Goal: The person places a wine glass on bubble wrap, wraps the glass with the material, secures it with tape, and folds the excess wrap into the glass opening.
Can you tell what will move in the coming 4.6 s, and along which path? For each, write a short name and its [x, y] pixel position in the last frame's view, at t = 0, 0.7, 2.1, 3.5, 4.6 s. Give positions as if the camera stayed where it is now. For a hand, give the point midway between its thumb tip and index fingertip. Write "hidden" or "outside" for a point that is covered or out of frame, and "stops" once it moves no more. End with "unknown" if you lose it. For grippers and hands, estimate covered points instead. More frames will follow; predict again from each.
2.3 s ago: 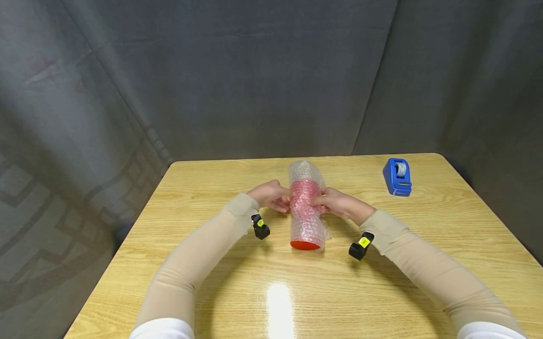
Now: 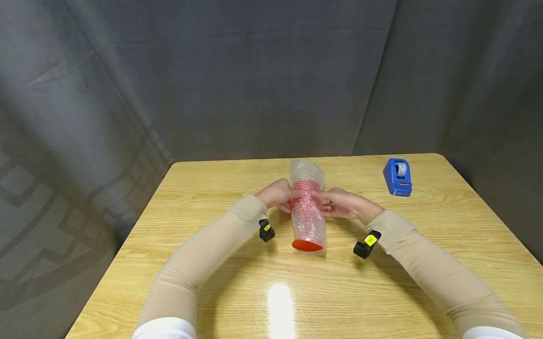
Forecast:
right hand: [319, 200] [317, 205] [319, 198] [316, 200] [311, 207]

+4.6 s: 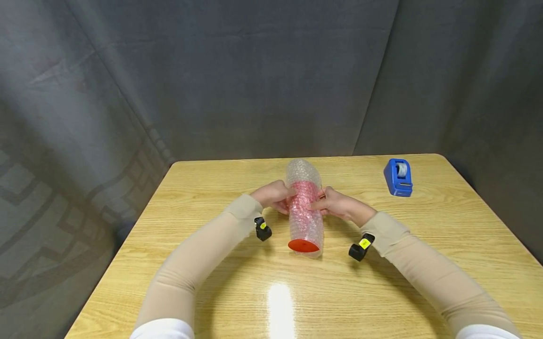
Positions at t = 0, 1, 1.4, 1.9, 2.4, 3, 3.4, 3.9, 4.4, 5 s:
right hand: [311, 207] [312, 207] [314, 208] [317, 208] [318, 198] stops

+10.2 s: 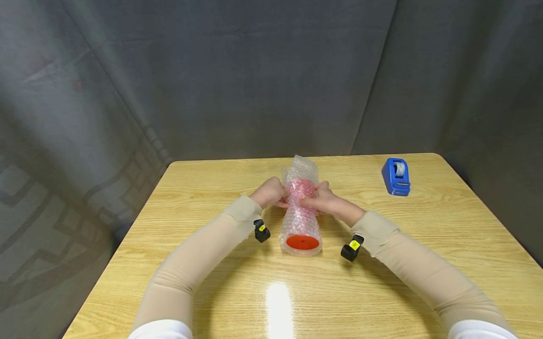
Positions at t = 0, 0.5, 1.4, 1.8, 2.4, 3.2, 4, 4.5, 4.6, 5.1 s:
left hand: [292, 197] [299, 195] [301, 197] [299, 196] [302, 198] stops

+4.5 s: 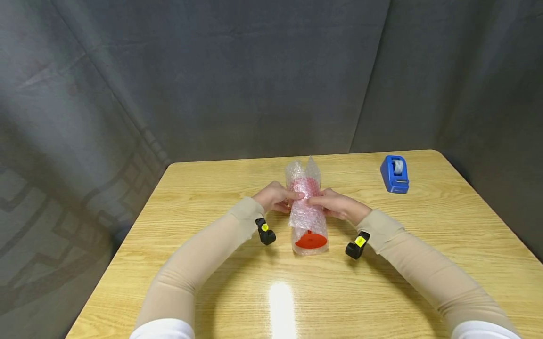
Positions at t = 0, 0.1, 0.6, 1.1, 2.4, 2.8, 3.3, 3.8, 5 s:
right hand: [309, 204] [309, 205] [310, 205] [314, 197] [311, 194] [310, 193] [307, 196] stops

